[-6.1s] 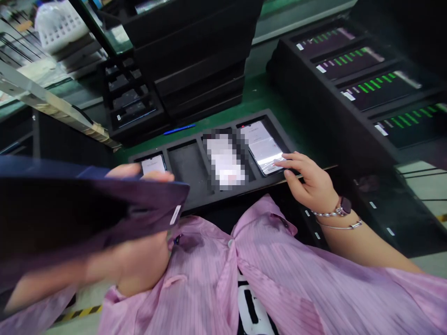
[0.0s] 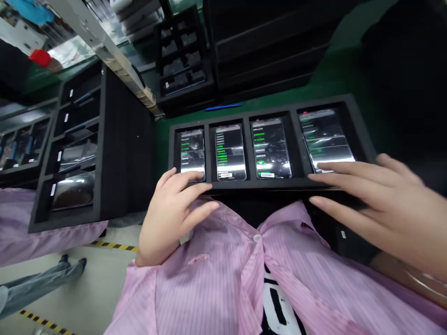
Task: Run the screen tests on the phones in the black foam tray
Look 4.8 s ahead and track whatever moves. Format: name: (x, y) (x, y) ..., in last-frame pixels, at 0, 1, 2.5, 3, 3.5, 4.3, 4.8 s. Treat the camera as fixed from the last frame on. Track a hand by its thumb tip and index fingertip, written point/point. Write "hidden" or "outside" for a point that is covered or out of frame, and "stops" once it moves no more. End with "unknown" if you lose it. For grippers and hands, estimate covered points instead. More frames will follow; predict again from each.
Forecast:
left hand: (216, 204)/(211, 189) (230, 172)/(219, 144) (237, 190)/(227, 169) (238, 196)/(227, 174) (239, 197)/(228, 175) (194, 174)/(177, 154) (206, 187)/(186, 162)
right hand: (316, 206)/(305, 178) (274, 167)/(276, 144) (259, 177)/(263, 170) (260, 181)/(262, 175) unknown

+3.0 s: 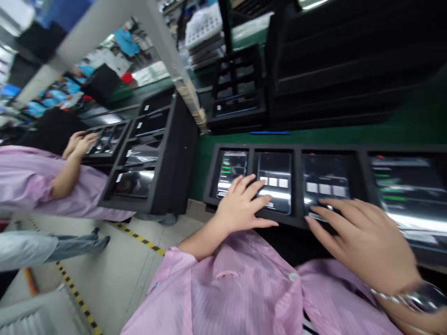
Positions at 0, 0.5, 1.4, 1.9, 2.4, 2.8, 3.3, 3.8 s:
left hand: (278, 225)/(268, 197) (278, 226)/(269, 199) (234, 189)/(221, 166) (242, 205)/(227, 175) (242, 210)/(231, 191) (243, 209)/(231, 190) (243, 204)/(232, 187) (243, 203)/(234, 186)

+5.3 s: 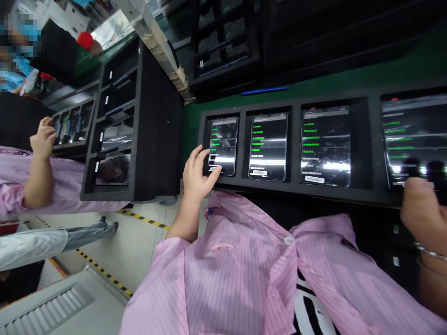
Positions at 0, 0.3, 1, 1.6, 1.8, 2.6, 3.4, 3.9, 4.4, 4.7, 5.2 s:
left hand: (220, 166)/(208, 151) (221, 166)/(214, 154) (261, 169)/(255, 144) (231, 145)/(217, 125) (239, 149)/(224, 133) (295, 160)/(276, 126) (300, 160)/(279, 118) (266, 159)/(246, 126) (222, 177)/(216, 164) (257, 185)/(254, 164) (261, 184)/(251, 157)

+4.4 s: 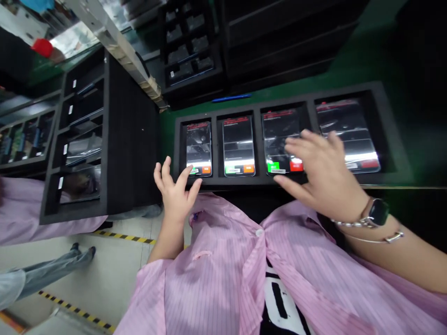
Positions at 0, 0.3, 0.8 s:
left hand: (201, 180)/(195, 169) (234, 184)/(229, 165) (237, 183)/(226, 159)
right hand: (277, 174)/(280, 145) (290, 188)/(291, 163) (298, 180)/(300, 157)

